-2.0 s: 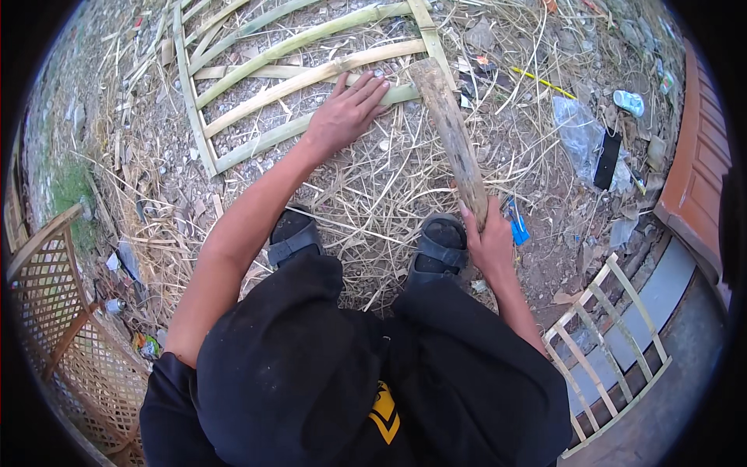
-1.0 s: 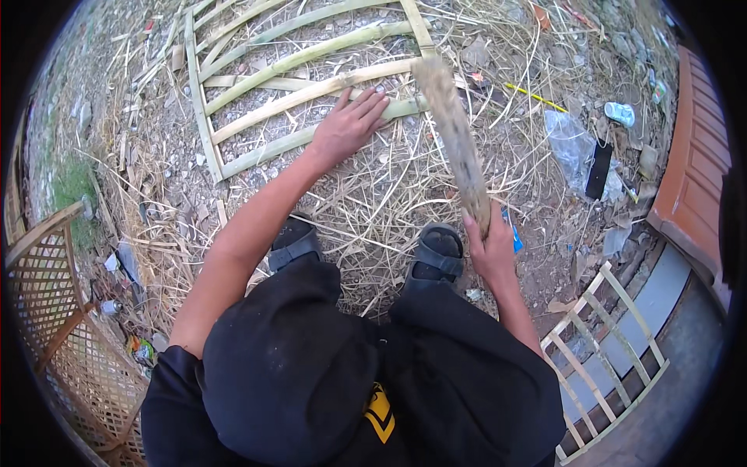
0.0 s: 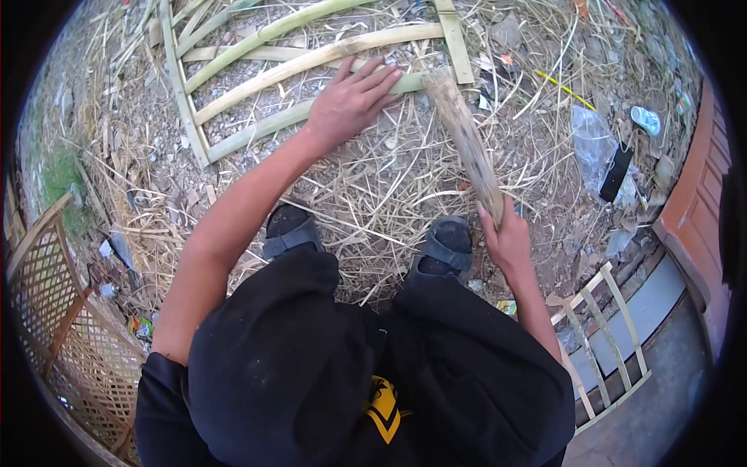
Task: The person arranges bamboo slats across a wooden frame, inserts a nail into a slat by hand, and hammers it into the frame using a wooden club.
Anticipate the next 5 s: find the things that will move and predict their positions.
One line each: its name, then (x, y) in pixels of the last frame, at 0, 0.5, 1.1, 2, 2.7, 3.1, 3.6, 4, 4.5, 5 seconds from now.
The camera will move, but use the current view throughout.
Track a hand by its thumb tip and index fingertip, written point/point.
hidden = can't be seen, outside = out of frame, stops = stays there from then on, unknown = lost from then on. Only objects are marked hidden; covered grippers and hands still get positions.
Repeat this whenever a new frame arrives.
thick wooden club: (468, 149) (469, 149) (458, 110) (488, 173) (473, 167) (468, 164) (464, 146) (460, 126) (472, 127) (425, 52)
left hand: (394, 103)/(402, 76) (389, 98)/(399, 73) (394, 103)/(403, 79) (394, 103)/(394, 75) (385, 99)/(382, 74) (381, 98)/(379, 72) (380, 95)/(386, 67) (383, 97)/(393, 72) (387, 75)/(391, 54) (373, 77)/(387, 63)
right hand: (485, 215)/(502, 208) (480, 211)/(495, 201) (471, 177)/(488, 171) (486, 235)/(498, 230) (470, 233)/(479, 235) (466, 230)/(474, 232) (465, 216)/(481, 214) (468, 197)/(485, 195) (464, 193)/(480, 190) (440, 107)/(450, 75)

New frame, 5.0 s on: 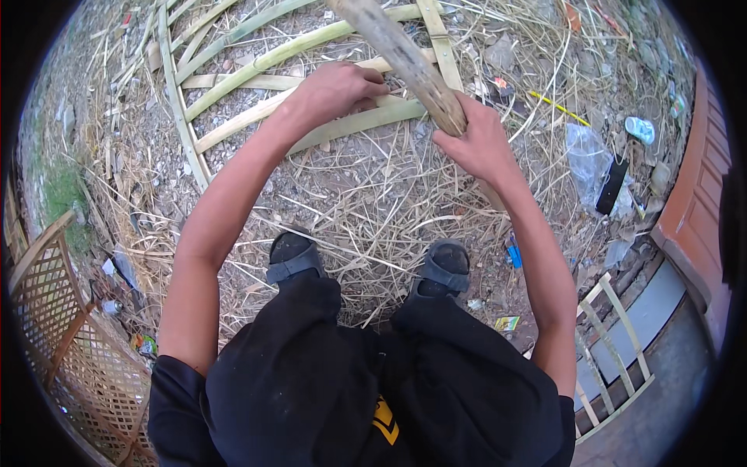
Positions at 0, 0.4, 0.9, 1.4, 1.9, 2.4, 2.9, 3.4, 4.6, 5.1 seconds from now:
thick wooden club: (420, 77) (410, 70) (422, 68) (419, 72) (417, 66) (426, 66) (425, 64) (425, 68) (467, 156) (500, 154)
left hand: (369, 103)/(383, 88) (361, 108)/(390, 98) (361, 109)/(393, 97) (364, 108)/(390, 97) (370, 107)/(391, 99) (371, 108)/(393, 101) (371, 108)/(390, 99) (385, 109)/(396, 98) (378, 80)/(381, 47) (375, 78)/(378, 48)
right hand: (435, 133)/(445, 99) (434, 119)/(441, 93) (435, 118)/(442, 95) (432, 118)/(442, 97) (426, 115)/(435, 97) (428, 109)/(438, 92) (427, 110)/(438, 93) (425, 110)/(441, 95) (469, 225)/(489, 213) (476, 221)/(495, 212)

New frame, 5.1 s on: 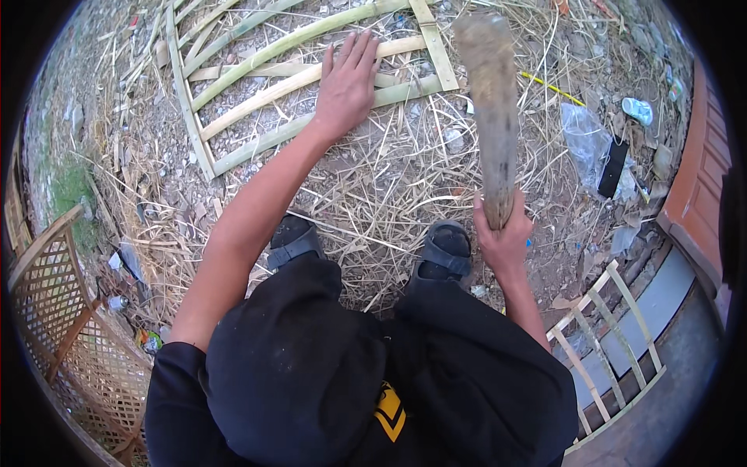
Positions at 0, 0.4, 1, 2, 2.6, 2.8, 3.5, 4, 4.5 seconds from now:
thick wooden club: (497, 134) (475, 125) (468, 138) (457, 141) (508, 121) (450, 144) (525, 131) (475, 178) (487, 177)
right hand: (476, 201)/(496, 192) (475, 205)/(495, 191) (472, 205)/(489, 194) (465, 202)/(486, 190) (471, 200)/(487, 189) (465, 201)/(482, 195) (492, 201)/(502, 196) (483, 233)/(501, 227) (489, 230)/(506, 218)

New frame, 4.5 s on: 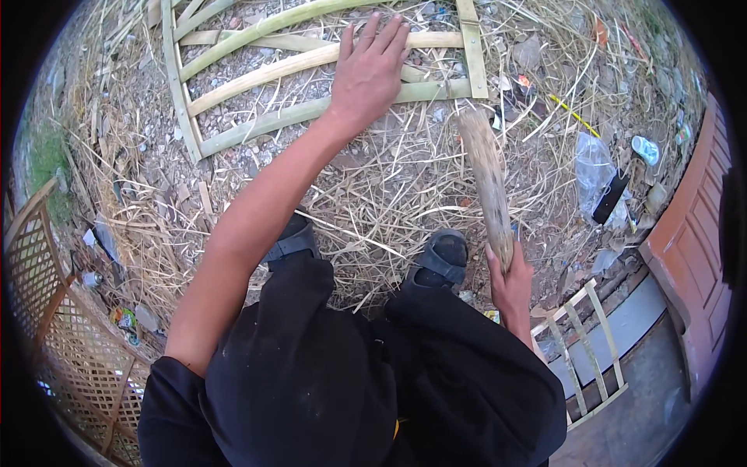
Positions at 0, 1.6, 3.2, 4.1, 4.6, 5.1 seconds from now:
thick wooden club: (490, 187) (459, 140) (518, 101) (484, 106) (519, 91) (482, 88)
left hand: (401, 52)/(405, 23) (386, 35)/(387, 7) (366, 41)/(361, 8) unknown
right hand: (486, 241)/(502, 229) (471, 207)/(482, 199) (495, 193)/(509, 186) (472, 190)/(486, 187) (491, 174)/(502, 168) (479, 170)/(495, 171)

